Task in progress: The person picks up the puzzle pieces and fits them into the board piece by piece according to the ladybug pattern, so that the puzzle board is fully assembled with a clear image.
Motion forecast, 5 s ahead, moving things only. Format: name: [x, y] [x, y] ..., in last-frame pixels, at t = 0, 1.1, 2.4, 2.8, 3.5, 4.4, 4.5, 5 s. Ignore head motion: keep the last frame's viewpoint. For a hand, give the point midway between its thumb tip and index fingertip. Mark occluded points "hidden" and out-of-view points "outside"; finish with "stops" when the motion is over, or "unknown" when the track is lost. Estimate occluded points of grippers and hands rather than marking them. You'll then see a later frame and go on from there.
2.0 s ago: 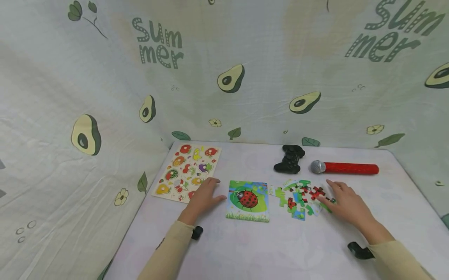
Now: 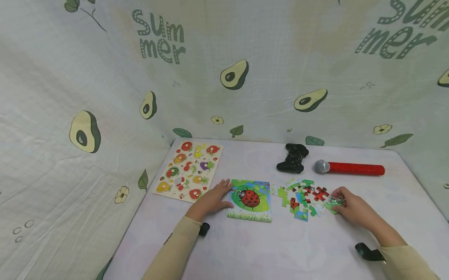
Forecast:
green puzzle piece with ladybug head: [334, 203] [322, 193] [293, 191] [284, 190] [266, 190] [241, 187] stops
right hand: [338, 204] [321, 194] [294, 190] [287, 188] [269, 187] [246, 186] [246, 186] [241, 187]

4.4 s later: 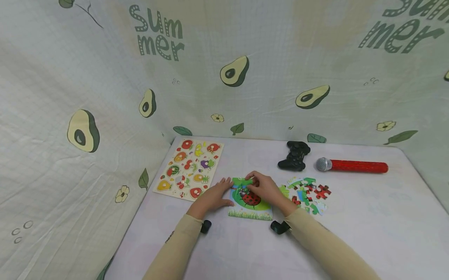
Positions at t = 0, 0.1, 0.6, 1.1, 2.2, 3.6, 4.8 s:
right hand: [247, 185] [247, 185] [242, 185] [243, 189] [240, 188] [255, 190] [298, 194]

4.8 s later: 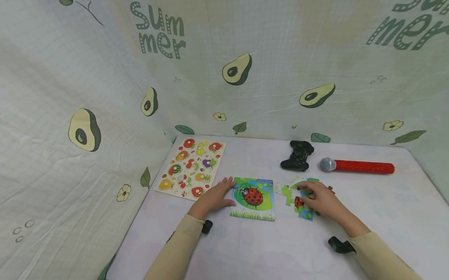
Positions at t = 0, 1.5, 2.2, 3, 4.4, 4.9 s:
blue, green and red edge puzzle piece: [310, 192] [311, 191] [301, 191] [291, 190] [256, 185] [254, 184]
right hand: [302, 195] [310, 192] [305, 189] [295, 189] [261, 186] [255, 186]

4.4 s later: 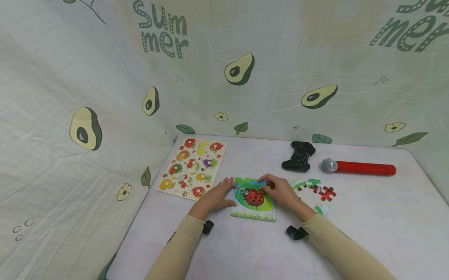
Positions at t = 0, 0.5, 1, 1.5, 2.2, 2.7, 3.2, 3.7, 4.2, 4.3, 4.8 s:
right hand: [262, 187] [257, 187] [255, 186] [254, 191] [254, 191] [256, 189] [266, 188] [279, 187] [295, 188] [297, 189] [304, 198]

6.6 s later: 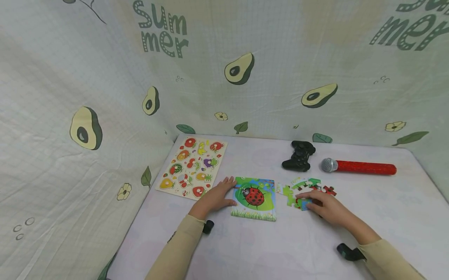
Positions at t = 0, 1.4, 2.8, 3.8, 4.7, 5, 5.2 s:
blue and green corner puzzle piece: [303, 204] [290, 192] [266, 186] stops
right hand: [306, 203] [292, 191] [267, 185] [265, 191] [267, 190] [271, 190] [277, 190]

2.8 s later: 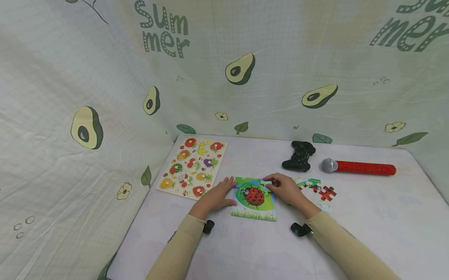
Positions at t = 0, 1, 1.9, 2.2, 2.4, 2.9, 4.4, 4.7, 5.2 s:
green leaf puzzle piece: [314, 182] [314, 182] [314, 182] [314, 182] [314, 182] hidden [311, 182] [310, 183] [303, 183]
right hand: [267, 185] [265, 191] [267, 190] [271, 190] [277, 190] [299, 190] [315, 184] [316, 182] [310, 180]

